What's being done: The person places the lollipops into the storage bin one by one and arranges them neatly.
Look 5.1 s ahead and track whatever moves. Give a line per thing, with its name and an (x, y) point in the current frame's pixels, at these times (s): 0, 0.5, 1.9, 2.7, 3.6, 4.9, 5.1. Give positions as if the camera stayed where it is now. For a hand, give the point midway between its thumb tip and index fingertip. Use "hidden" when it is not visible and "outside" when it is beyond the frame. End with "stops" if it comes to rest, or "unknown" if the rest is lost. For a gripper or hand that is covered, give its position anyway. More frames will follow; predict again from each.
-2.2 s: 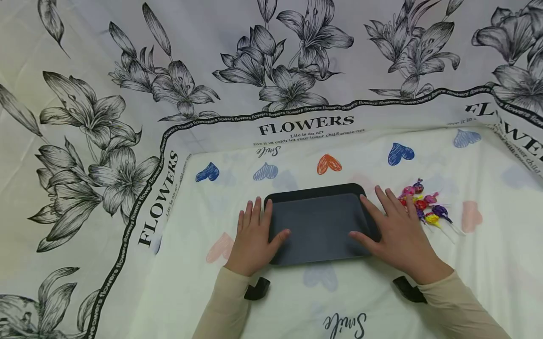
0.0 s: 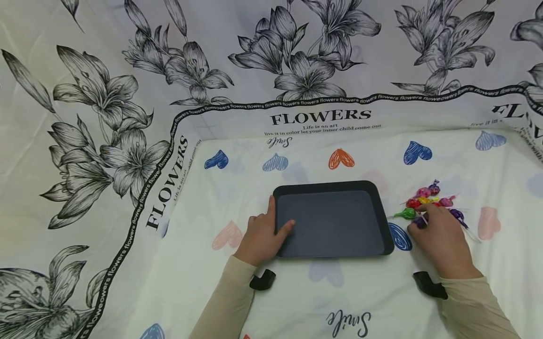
purple lollipop: (421, 222) (418, 220) (363, 198) (332, 189) (302, 190) (283, 198) (283, 197)
right hand: (412, 221) (414, 218) (355, 201) (325, 192) (293, 195) (275, 200) (277, 201)

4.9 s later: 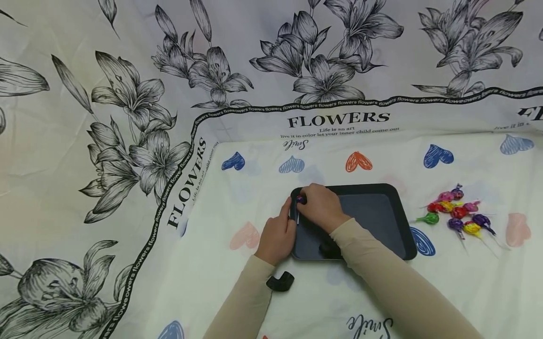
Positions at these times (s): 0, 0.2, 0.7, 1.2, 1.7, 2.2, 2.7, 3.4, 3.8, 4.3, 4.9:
right hand: (293, 201) (295, 202) (299, 198) (318, 182) (342, 177) (373, 179) (398, 189) (415, 207) (422, 214) (423, 218) (422, 219)

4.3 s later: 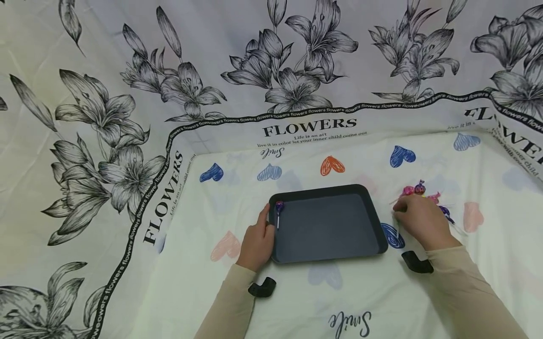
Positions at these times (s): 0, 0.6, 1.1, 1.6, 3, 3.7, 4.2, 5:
green lollipop: (399, 212) (398, 212) (396, 205) (388, 198) (349, 192) (334, 197) (321, 197) (309, 200)
right hand: (391, 213) (390, 214) (388, 205) (381, 198) (342, 192) (328, 199) (316, 199) (303, 202)

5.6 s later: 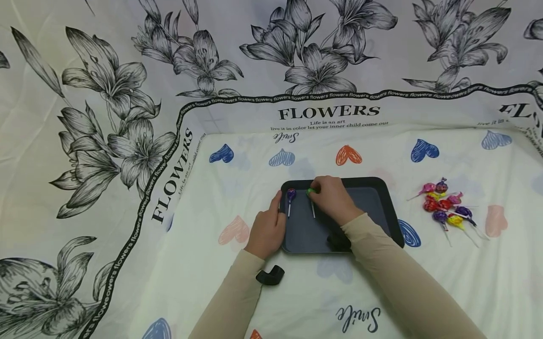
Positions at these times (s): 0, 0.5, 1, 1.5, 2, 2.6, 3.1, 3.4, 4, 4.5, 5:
right hand: (304, 193) (300, 190) (301, 190) (300, 191) (305, 190) (325, 182) (352, 174) (373, 173) (402, 188) (424, 202) (436, 215)

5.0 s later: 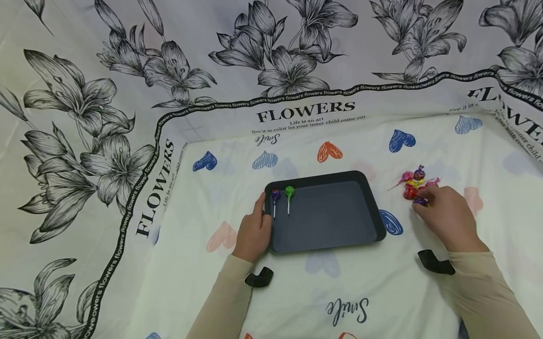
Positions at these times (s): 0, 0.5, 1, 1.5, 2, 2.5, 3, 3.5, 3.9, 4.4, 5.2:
purple lollipop: (421, 202) (419, 202) (417, 202) (410, 198) (399, 193) (382, 188) (369, 185) (357, 186) (344, 185) (335, 184) (315, 184)
right hand: (413, 203) (415, 204) (413, 205) (404, 203) (393, 195) (377, 189) (363, 187) (352, 189) (340, 188) (329, 186) (309, 186)

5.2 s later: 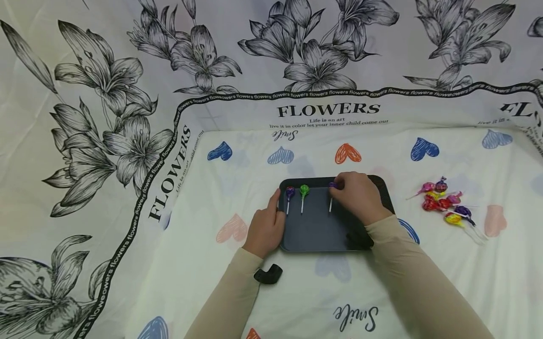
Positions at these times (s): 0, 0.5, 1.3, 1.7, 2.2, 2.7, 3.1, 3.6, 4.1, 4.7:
purple lollipop: (333, 186) (326, 188) (316, 189) stops
right hand: (328, 187) (321, 190) (313, 192) (314, 199) (315, 200) (316, 200) (319, 199) (330, 194) (349, 188) (371, 191)

